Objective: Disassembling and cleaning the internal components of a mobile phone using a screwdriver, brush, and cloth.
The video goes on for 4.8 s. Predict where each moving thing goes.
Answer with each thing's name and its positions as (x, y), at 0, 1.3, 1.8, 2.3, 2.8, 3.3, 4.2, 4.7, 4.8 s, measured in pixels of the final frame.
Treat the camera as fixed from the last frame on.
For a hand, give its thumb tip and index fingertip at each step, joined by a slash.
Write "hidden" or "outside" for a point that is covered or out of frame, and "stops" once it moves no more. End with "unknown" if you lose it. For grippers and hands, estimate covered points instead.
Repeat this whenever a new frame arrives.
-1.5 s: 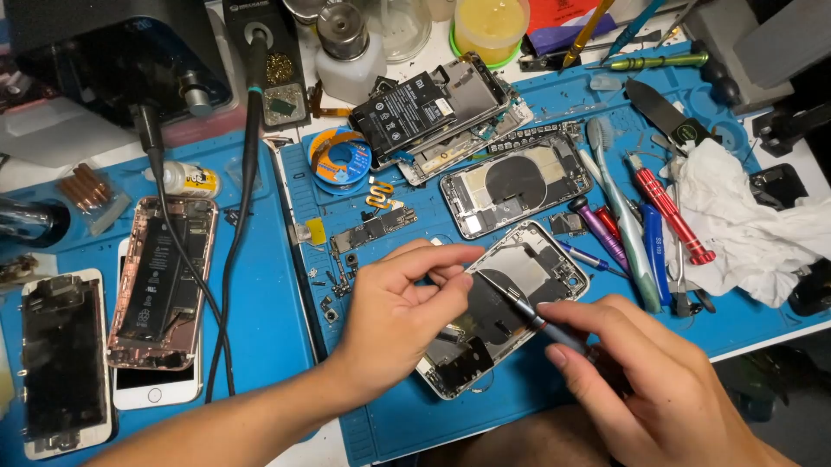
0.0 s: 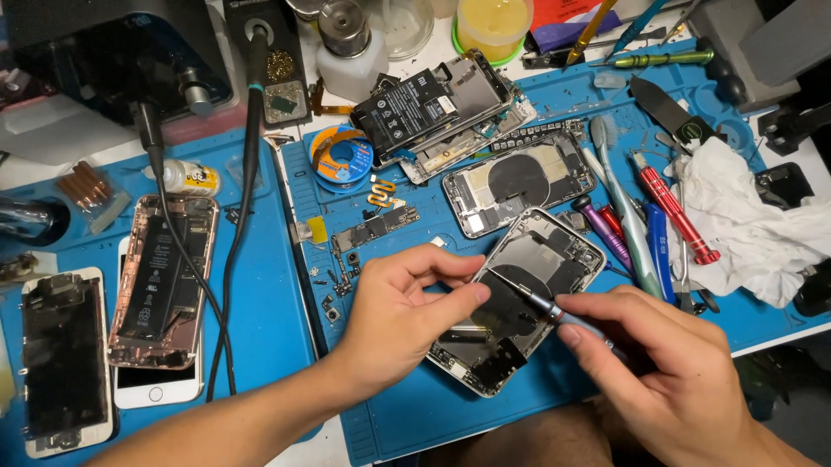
white phone rear housing with black charging coil: (514, 301) (514, 299) (516, 301) (520, 303) (520, 315) (518, 321) (510, 321) (509, 281) (511, 289)
grey-blue precision screwdriver: (561, 315) (561, 312) (573, 318) (572, 321) (562, 318) (570, 327) (559, 315) (536, 297) (540, 303)
left hand: (483, 293)/(482, 269) (489, 303)/(481, 274) (489, 303)/(480, 273) (491, 306)/(480, 285) (491, 313)/(485, 287) (493, 309)/(483, 286) (491, 305)/(488, 276) (475, 278)/(499, 250) (480, 286)/(505, 250)
right hand: (567, 338)/(560, 303) (590, 317)/(570, 305) (567, 335)/(568, 321) (567, 342)/(591, 330) (583, 330)/(581, 327) (576, 351)/(589, 340) (574, 322)/(554, 303) (549, 324)/(555, 299) (555, 331)/(559, 303)

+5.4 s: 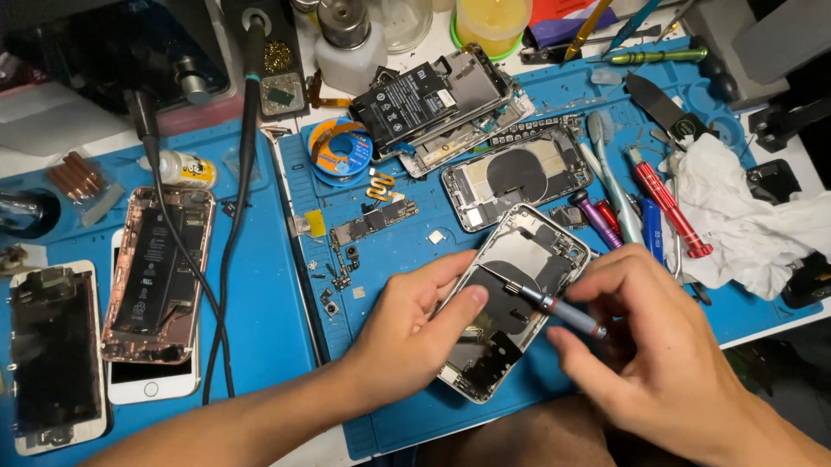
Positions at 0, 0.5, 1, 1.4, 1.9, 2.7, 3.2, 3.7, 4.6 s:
white phone rear housing with black charging coil: (510, 302) (513, 304) (514, 305) (515, 308) (527, 350) (540, 329) (529, 334) (504, 339) (490, 344)
grey-blue precision screwdriver: (556, 306) (552, 309) (558, 318) (626, 287) (719, 267) (750, 253) (732, 264) (686, 265) (665, 262)
left hand: (484, 289)/(510, 268) (481, 289)/(512, 280) (484, 290)/(515, 292) (486, 286)/(514, 266) (501, 320)/(541, 312) (508, 325)/(548, 290) (494, 302)/(547, 333) (479, 286)/(549, 349) (474, 272)/(541, 368)
right hand: (556, 334)/(576, 301) (558, 336)/(571, 297) (580, 309)/(560, 303) (637, 303)/(607, 278) (623, 314)/(681, 328) (625, 278)/(701, 304) (609, 289)/(683, 320) (586, 293)/(655, 318) (571, 293)/(641, 314)

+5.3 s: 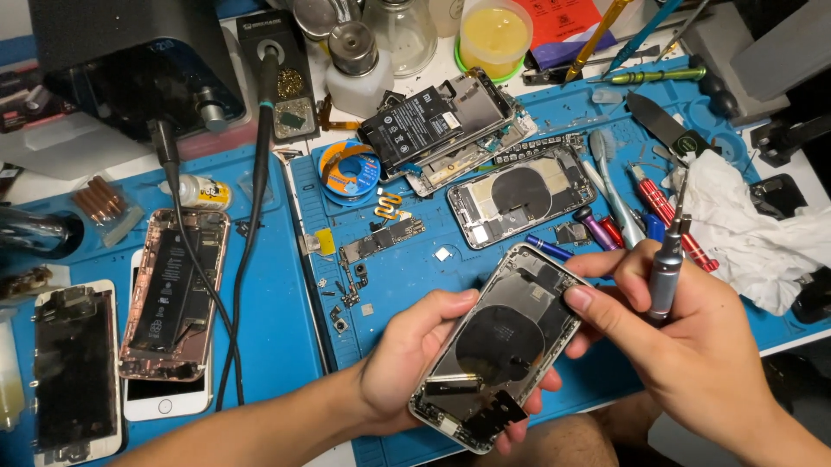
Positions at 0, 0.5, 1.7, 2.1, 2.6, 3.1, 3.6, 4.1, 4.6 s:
white phone rear housing with black charging coil: (500, 348) (507, 347) (508, 356) (511, 357) (510, 356) (511, 363) (498, 350) (481, 290) (458, 265)
grey-blue precision screwdriver: (667, 259) (652, 264) (645, 260) (642, 275) (643, 272) (640, 271) (590, 230) (619, 203) (602, 280)
left hand: (476, 290)/(554, 382) (489, 299)/(558, 332) (496, 305)/(555, 362) (498, 310)/(554, 357) (494, 304)/(554, 372) (499, 304)/(555, 380) (486, 286)/(538, 380) (478, 268)/(523, 306) (467, 260)/(511, 268)
right hand: (579, 297)/(646, 311) (569, 302)/(639, 319) (563, 302)/(633, 313) (553, 315)/(625, 325) (552, 316)/(628, 320) (550, 321)/(624, 323) (521, 274)/(591, 272) (556, 202)/(591, 236) (558, 302)/(596, 316)

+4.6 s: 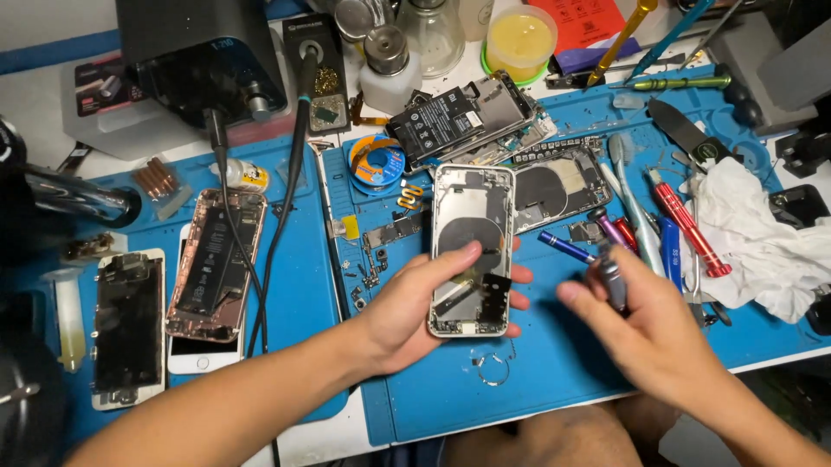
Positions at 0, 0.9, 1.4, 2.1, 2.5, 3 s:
white phone rear housing with black charging coil: (471, 250) (427, 201) (434, 203) (442, 212) (467, 238) (473, 246)
grey-blue precision screwdriver: (609, 272) (593, 294) (559, 305) hidden hidden hidden
left hand: (480, 245)/(521, 256) (454, 215)/(486, 199) (464, 228)/(498, 212) (452, 237)/(503, 213) (457, 268)/(497, 268) (463, 275)/(506, 264)
right hand: (565, 292)/(602, 307) (628, 312)/(607, 287) (580, 333)/(585, 305) (497, 279)/(471, 241) (488, 290)/(466, 267) (459, 317)/(477, 279)

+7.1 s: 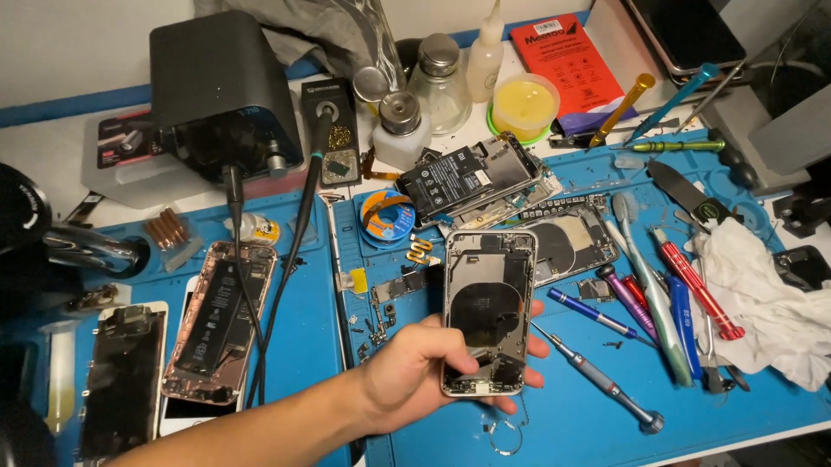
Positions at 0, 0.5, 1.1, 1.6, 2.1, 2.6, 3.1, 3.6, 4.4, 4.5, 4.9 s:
white phone rear housing with black charging coil: (487, 313) (485, 315) (485, 313) (486, 338) (484, 353) (481, 354) (495, 348) (490, 324) (427, 351) (481, 396) (547, 356)
left hand: (476, 362)/(539, 311) (475, 359)/(538, 311) (470, 351)/(535, 311) (477, 302)/(548, 356) (448, 267)/(544, 363) (444, 266)/(542, 388) (451, 276)/(554, 370) (451, 272)/(542, 336) (433, 386)/(486, 321) (470, 400)/(529, 364) outside/(426, 427)

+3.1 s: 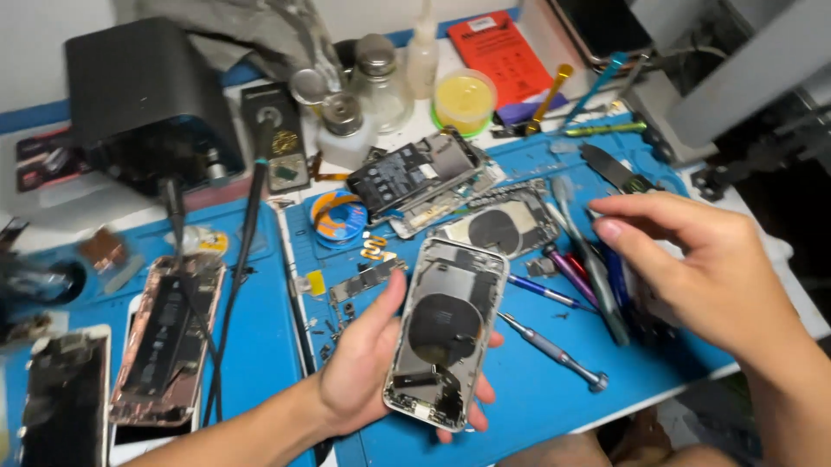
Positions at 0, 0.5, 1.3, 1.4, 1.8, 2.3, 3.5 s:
white phone rear housing with black charging coil: (445, 333) (439, 311) (364, 340) (425, 377) (500, 336) (485, 342) (498, 332)
left hand: (398, 269)/(503, 348) (397, 265)/(489, 317) (365, 370)/(423, 306) (411, 382)/(470, 343) outside/(384, 417) outside outside
right hand: (606, 231)/(594, 209) (548, 319)/(542, 288) (668, 418)/(634, 380) (619, 430)/(584, 363) (543, 391)/(533, 321) (526, 400)/(521, 328) (531, 377)/(521, 347)

